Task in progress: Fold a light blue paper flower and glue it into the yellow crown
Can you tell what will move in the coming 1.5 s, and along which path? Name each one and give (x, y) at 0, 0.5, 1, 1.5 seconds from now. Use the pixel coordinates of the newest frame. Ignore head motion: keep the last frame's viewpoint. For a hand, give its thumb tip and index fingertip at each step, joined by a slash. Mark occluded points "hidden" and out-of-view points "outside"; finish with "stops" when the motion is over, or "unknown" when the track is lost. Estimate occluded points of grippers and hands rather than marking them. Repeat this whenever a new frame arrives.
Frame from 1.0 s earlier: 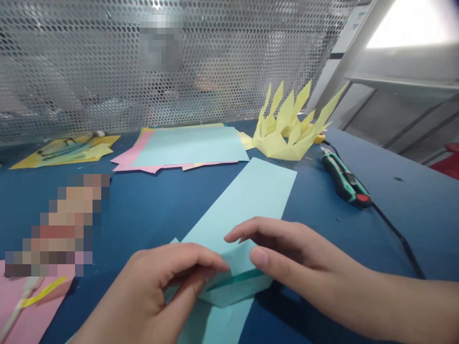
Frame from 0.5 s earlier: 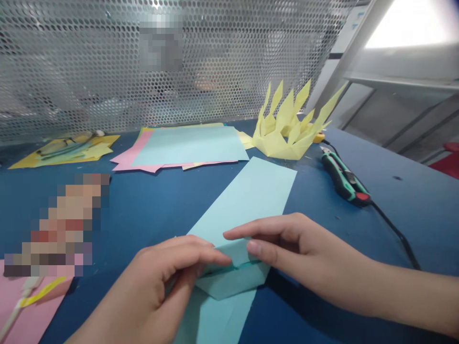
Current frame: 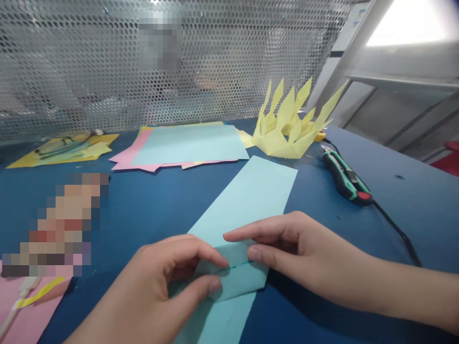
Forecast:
left hand: (224, 278)/(229, 275) (220, 274)/(232, 277) (220, 279)/(242, 272) (221, 275)/(243, 268)
right hand: (241, 251)/(216, 241) (238, 250)/(219, 241) (238, 254)/(221, 251) (238, 251)/(226, 267)

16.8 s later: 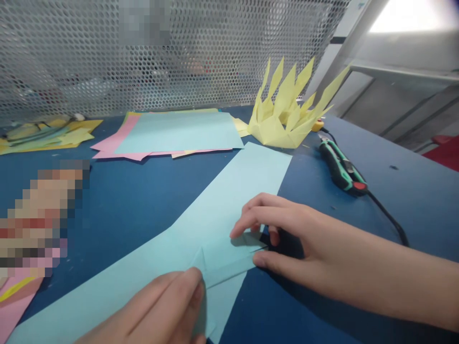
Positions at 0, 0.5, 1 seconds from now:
small folded light blue paper: (228, 260) (231, 248) (224, 253)
right hand: (259, 253)/(233, 247) (239, 261)/(228, 232) (255, 240)/(227, 265)

